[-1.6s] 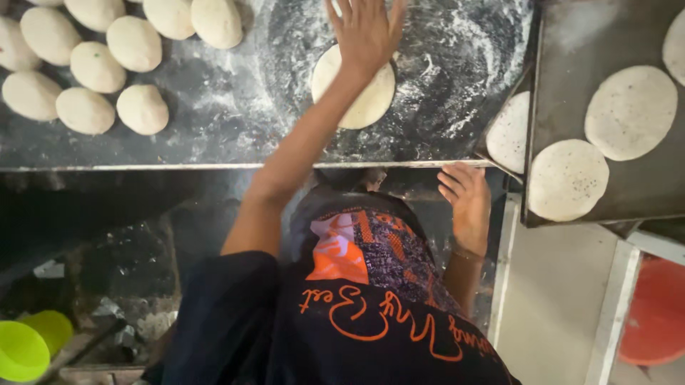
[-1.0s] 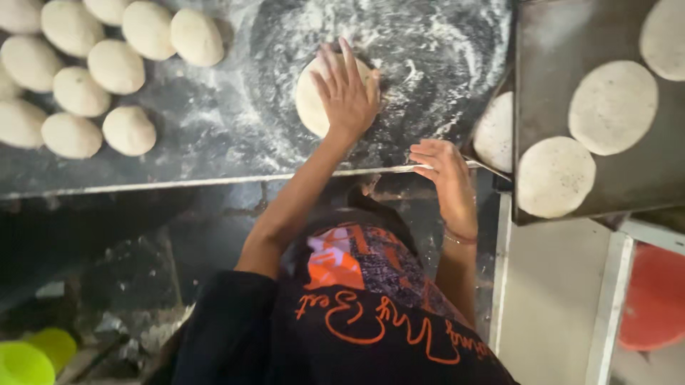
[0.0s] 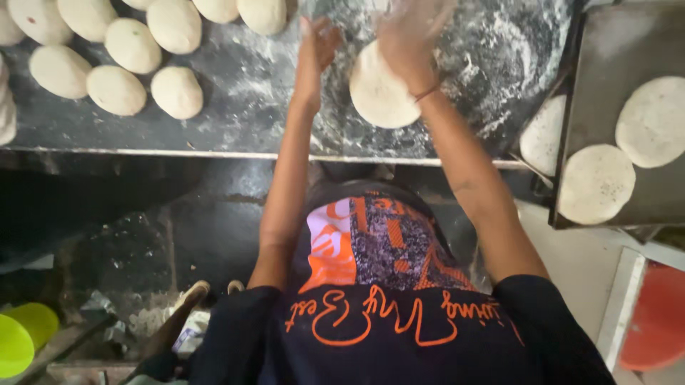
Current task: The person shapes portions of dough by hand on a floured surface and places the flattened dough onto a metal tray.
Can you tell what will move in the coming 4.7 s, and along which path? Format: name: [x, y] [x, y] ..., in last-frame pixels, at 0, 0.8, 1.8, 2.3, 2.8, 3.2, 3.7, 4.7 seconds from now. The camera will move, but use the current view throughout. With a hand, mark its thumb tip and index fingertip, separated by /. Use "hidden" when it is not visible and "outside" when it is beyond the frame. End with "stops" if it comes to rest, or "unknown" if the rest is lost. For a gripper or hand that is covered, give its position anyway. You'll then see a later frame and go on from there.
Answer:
flattened dough round: [387, 84] [394, 92] [629, 80] [598, 65] [622, 54] stops
left hand: [315, 24]/[337, 18] [367, 85]/[363, 72] [518, 144]/[515, 122] [468, 135]/[465, 123] [309, 129]/[284, 124] [263, 123]/[246, 131] [263, 132]/[232, 111] [247, 124]/[222, 106]
right hand: [394, 4]/outside [502, 146]/[498, 128] outside/[675, 61] [623, 88]/[639, 72] [618, 105]/[640, 96] [331, 132]/[323, 96] [463, 16]/[522, 7] [383, 35]/[419, 5]

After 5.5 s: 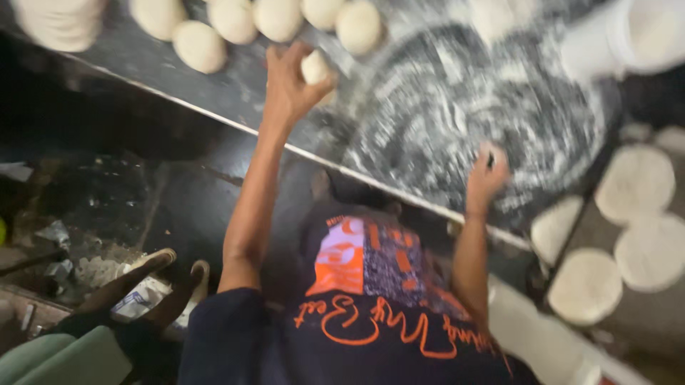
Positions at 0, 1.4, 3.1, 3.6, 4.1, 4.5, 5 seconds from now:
dough portion with red speck: [317, 71] [465, 117] [453, 115] [455, 119] [455, 119] [453, 119] [448, 121]
left hand: [332, 82]/[309, 51] [486, 118]/[469, 80] [412, 130]/[417, 136] [415, 76]/[425, 86] [372, 109]/[389, 115] [399, 122]/[411, 131] [426, 138]/[441, 158]
right hand: [481, 145]/[480, 143] [479, 150]/[480, 151] [506, 65]/[530, 49] [527, 36]/[561, 19] [495, 51]/[541, 27] [462, 55]/[497, 27] [490, 48]/[527, 13]

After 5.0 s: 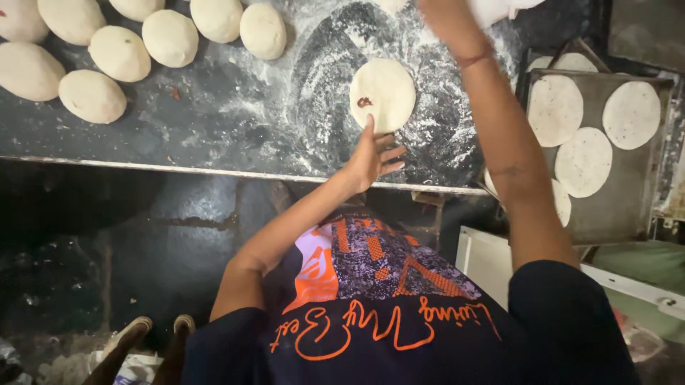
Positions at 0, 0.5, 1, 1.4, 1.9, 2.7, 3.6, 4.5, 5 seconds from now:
dough portion with red speck: [382, 95] [384, 96] [385, 98] [386, 101] [379, 102] [383, 103] [372, 100] [373, 103] [363, 108]
left hand: [369, 118]/[388, 133] [355, 118]/[378, 129] [350, 130]/[363, 140] [353, 103]/[364, 110] [353, 57]/[355, 59] [326, 128]/[342, 136] [336, 113]/[339, 116] [334, 85]/[331, 80] [347, 104]/[341, 79]
right hand: [399, 16]/outside [420, 29]/outside [383, 63]/[413, 29] [408, 78]/[412, 67] [401, 51]/[412, 33] [343, 57]/[364, 20] [376, 49]/[387, 29] [436, 110]/[432, 94] [442, 163]/[438, 142]

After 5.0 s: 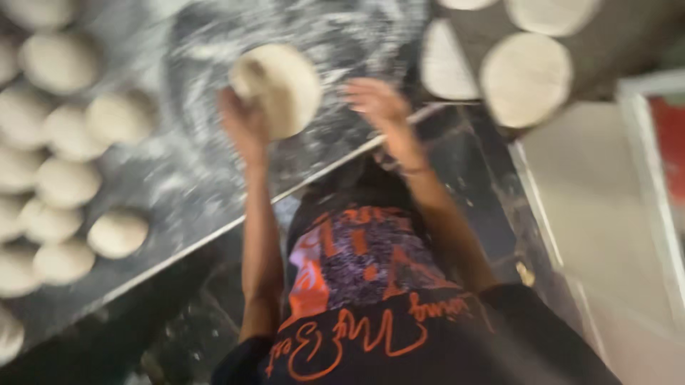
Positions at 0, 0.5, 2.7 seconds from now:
dough portion with red speck: [276, 91] [492, 56] outside
left hand: [257, 101]/[233, 83] [470, 89]/[467, 72] [342, 55]/[331, 68]
right hand: [367, 107]/[357, 82] [569, 56]/[530, 26] outside

